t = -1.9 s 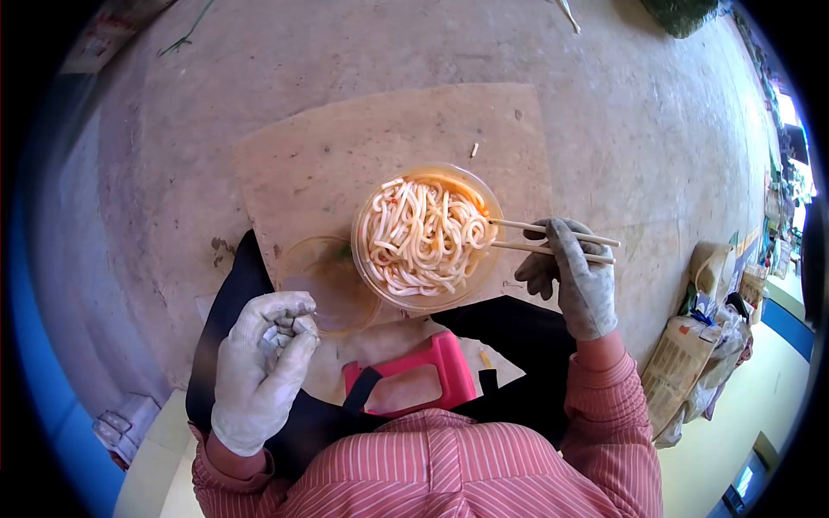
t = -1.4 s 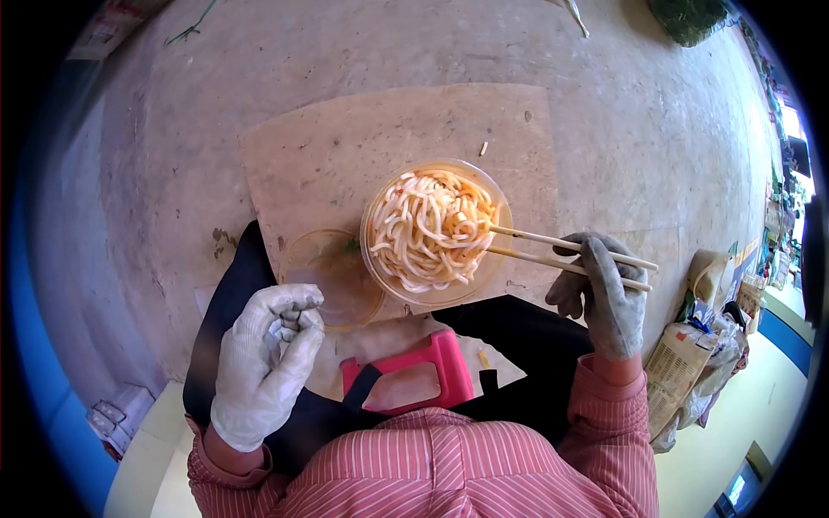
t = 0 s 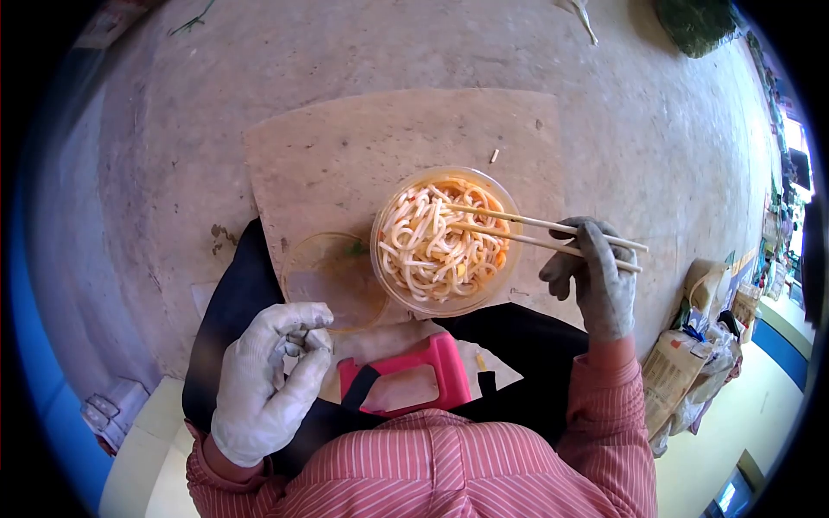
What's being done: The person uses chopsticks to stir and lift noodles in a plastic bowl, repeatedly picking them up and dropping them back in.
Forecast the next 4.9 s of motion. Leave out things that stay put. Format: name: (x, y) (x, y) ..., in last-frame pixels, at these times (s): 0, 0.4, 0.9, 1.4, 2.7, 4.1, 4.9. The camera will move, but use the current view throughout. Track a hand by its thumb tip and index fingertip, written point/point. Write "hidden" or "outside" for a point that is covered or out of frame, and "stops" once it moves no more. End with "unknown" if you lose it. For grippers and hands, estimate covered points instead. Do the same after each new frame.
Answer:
pair of wooden chopsticks: (547, 237) (549, 240) (564, 261) (567, 291) (558, 249) (646, 334) (612, 337)
left hand: (322, 355)/(315, 312) (327, 358)/(321, 313) (326, 353)/(320, 309) (325, 354)/(322, 311) (309, 348)/(302, 306) (277, 325)/(281, 282) (286, 334)/(291, 290)
right hand: (589, 224)/(562, 228) (594, 222)/(566, 236) (611, 236)/(582, 251) (628, 283)/(601, 282) (607, 226)/(581, 240) (660, 304)/(643, 311) (661, 263)/(644, 277)

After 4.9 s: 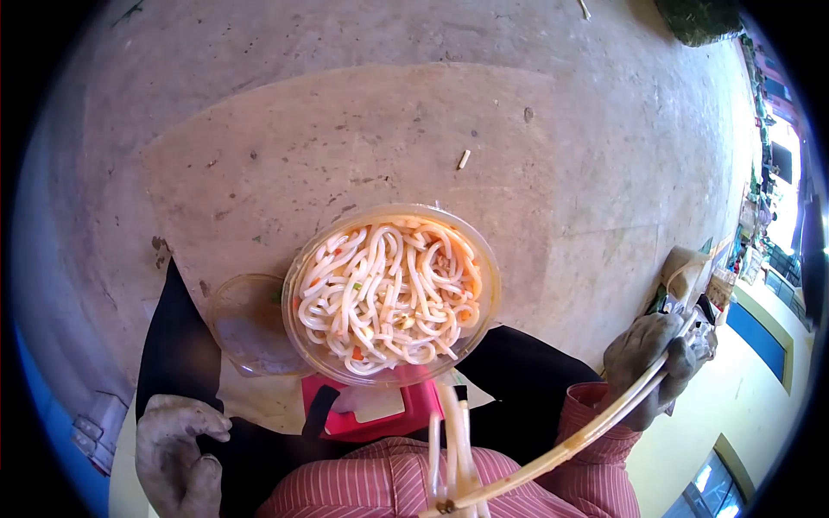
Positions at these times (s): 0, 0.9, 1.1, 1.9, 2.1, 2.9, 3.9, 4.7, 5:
pair of wooden chopsticks: (602, 422) (615, 442) (636, 436) (616, 437) (617, 439) (522, 393) (547, 484) (566, 432) (605, 464)
thick noodles in sauce: (389, 295) (386, 298) (386, 297) (387, 300) (387, 300) (389, 307) (390, 340) (389, 315) (393, 299)
left hand: (207, 457)/(195, 409) (214, 461)/(201, 415) (213, 460)/(204, 415) (215, 464)/(205, 419) (220, 463)/(203, 415) (231, 466)/(218, 427) (240, 470)/(224, 426) (239, 454)/(227, 412) (248, 418)/(251, 381)
right hand: (676, 336)/(653, 354) (675, 365)/(650, 377) (673, 379)/(643, 396) (688, 348)/(669, 367) (685, 351)/(670, 367) (569, 398)/(552, 370) (580, 433)/(565, 409) (549, 336)/(527, 332) (505, 354)/(502, 313)

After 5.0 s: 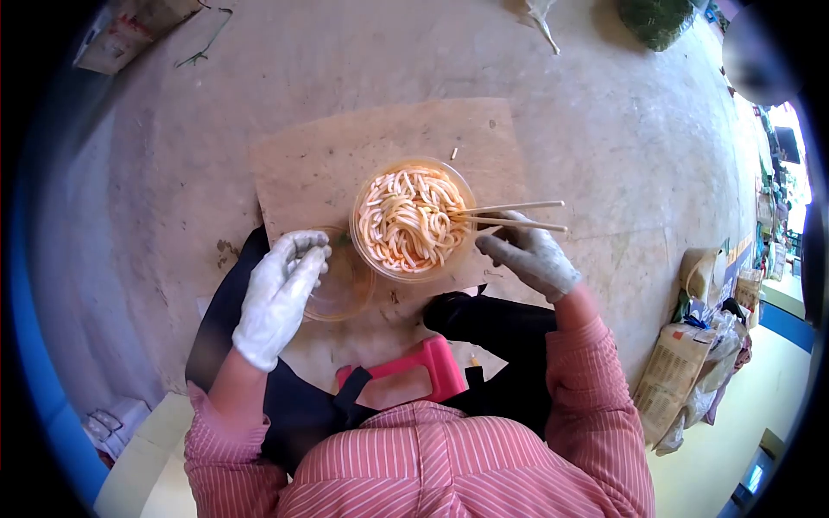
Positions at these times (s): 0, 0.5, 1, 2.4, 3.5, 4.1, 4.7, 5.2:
clear plastic bowl: (413, 220) (414, 218) (417, 219) (413, 271) (362, 249) (375, 224) (371, 226) (378, 232)
pair of wooden chopsticks: (509, 216) (509, 216) (509, 216) (509, 216) (612, 324) (535, 208) (537, 261) (464, 368)
thick noodles in sauce: (411, 219) (411, 219) (411, 219) (409, 262) (336, 280) (373, 221) (357, 242) (355, 256)
left hand: (317, 253)/(323, 240) (343, 197)/(354, 196) (349, 181)/(385, 193) (329, 239)/(382, 216) (252, 225)/(319, 197) (269, 208)/(332, 180) (261, 207)/(330, 181) (264, 211)/(343, 186)
right hand: (483, 240)/(482, 227) (473, 224)/(459, 228) (475, 226)/(461, 227) (505, 264)/(481, 240) (715, 335)/(659, 321) (545, 173)/(508, 198) (598, 234)/(537, 252) (406, 375)/(422, 364)

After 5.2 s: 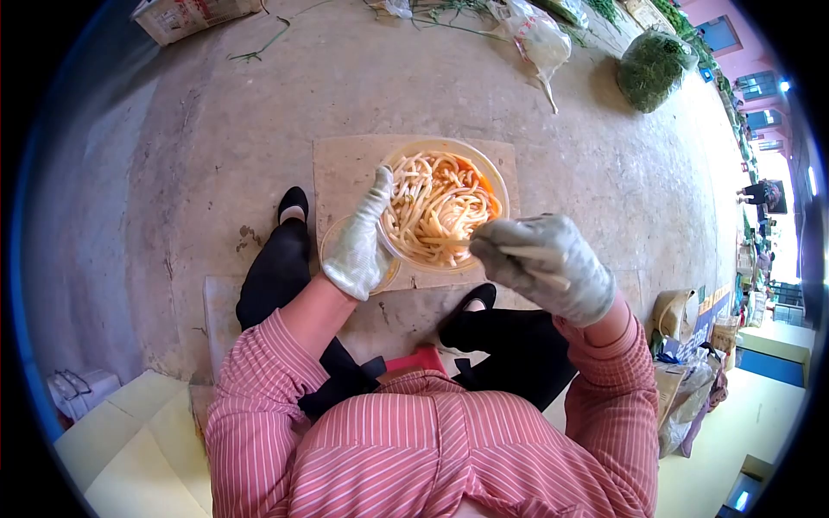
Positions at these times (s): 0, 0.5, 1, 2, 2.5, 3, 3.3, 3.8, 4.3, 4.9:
clear plastic bowl: (442, 206) (446, 205) (421, 197) (412, 188) (420, 189) (426, 191) (427, 192) (428, 198) stops
pair of wooden chopsticks: (512, 255) (498, 282) (537, 268) (517, 197) (536, 190) (553, 193) (529, 208) (535, 212) (573, 248) (558, 245)
thick noodles in sauce: (439, 207) (442, 203) (413, 197) (409, 191) (419, 194) (430, 183) (435, 183) (438, 188) (539, 192) (521, 198)
left hand: (379, 171)/(419, 175) (383, 169)/(424, 170) (357, 168)/(396, 165) (342, 162)/(385, 158) (351, 159)/(390, 155) (361, 162)/(401, 162) (358, 161)/(398, 160) (361, 167)/(394, 164) (367, 167)/(403, 167) (366, 169)/(401, 170)
right hand: (482, 256)/(488, 254) (480, 271)/(494, 255) (519, 257)/(525, 261) (556, 178)/(531, 190) (576, 177)/(553, 183) (624, 186)/(593, 190) (579, 189)/(552, 199) (573, 192)/(556, 194) (597, 235)/(581, 248) (570, 232)/(566, 246)

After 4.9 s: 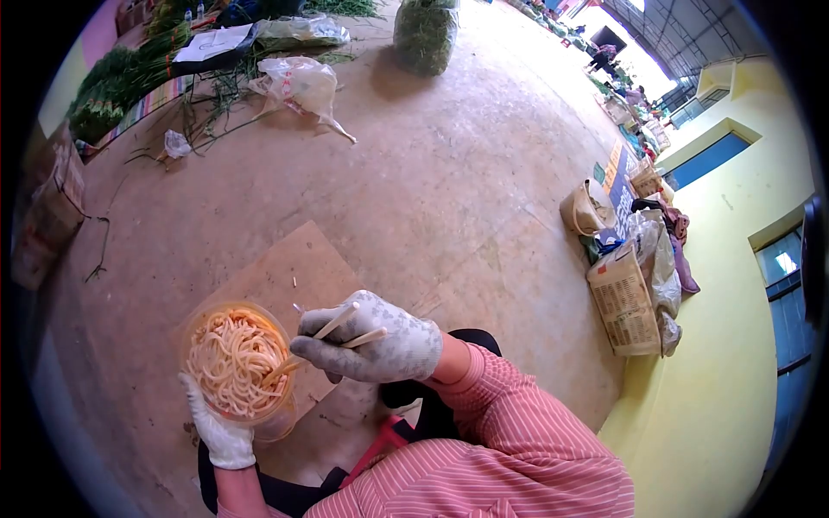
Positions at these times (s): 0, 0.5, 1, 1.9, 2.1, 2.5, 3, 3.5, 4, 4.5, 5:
clear plastic bowl: (238, 363) (235, 360) (236, 363) (230, 365) (231, 363) (237, 363) (228, 386) stops
pair of wooden chopsticks: (324, 347) (302, 334) (280, 332) (298, 292) (296, 292) (291, 289) (298, 357) (321, 354) (330, 360) (364, 376) (351, 387)
thick noodles in sauce: (237, 363) (213, 370) (223, 371) (240, 357) (235, 357) (234, 358) (243, 386) (257, 398) (266, 398) (285, 400) (272, 398)
left hand: (181, 376)/(210, 348) (178, 372)/(204, 343) (182, 374)/(210, 346) (176, 377)/(207, 348) (176, 377)/(207, 346) (183, 375)/(211, 346) (175, 395)/(208, 366) (180, 404)/(227, 383) (185, 408)/(234, 388) (186, 410)/(228, 386) (179, 403)/(225, 379)
right hand: (301, 349)/(319, 352) (324, 298)/(318, 304) (289, 310)/(285, 315) (314, 259)/(303, 280) (316, 255)/(301, 276) (333, 243)/(311, 274) (305, 316)/(297, 291) (315, 324)/(319, 343) (322, 324)/(312, 317) (359, 272)/(349, 273) (352, 282)/(342, 312)

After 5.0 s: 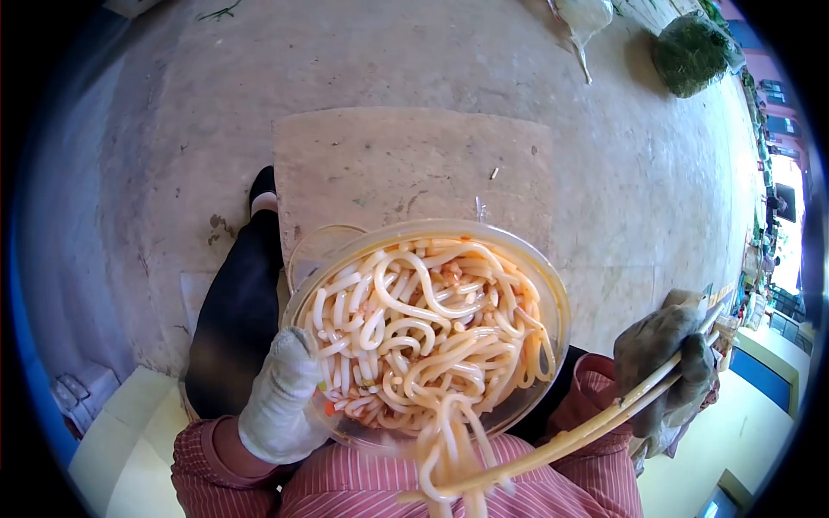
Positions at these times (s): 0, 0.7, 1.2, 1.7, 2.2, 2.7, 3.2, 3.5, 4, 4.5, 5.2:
clear plastic bowl: (427, 334) (421, 333) (432, 336) (425, 306) (427, 307) (436, 310) (428, 301) (424, 295) (425, 296) (426, 298) (438, 319)
pair of wooden chopsticks: (589, 430) (578, 406) (566, 361) (621, 364) (627, 411) (626, 384) (599, 313) (606, 300) (607, 296) (631, 299) (608, 388)
thick noodles in sauce: (427, 339) (424, 335) (429, 333) (422, 304) (428, 313) (435, 310) (417, 282) (420, 278) (424, 277) (433, 279) (435, 324)
left hand: (284, 338)/(376, 274) (276, 325)/(363, 280) (307, 312)/(384, 265) (279, 275)/(369, 221) (284, 279)/(378, 223) (310, 271)/(387, 230) unknown
right hand: (692, 333)/(661, 352) (693, 343)/(674, 358) (659, 375)/(614, 352) (704, 385)/(667, 358) (658, 415)/(640, 394) (671, 403)/(676, 368) (696, 314)/(646, 296) (671, 284)/(627, 288) (672, 273)/(627, 284) (699, 276)/(668, 285) (690, 391)/(694, 344)

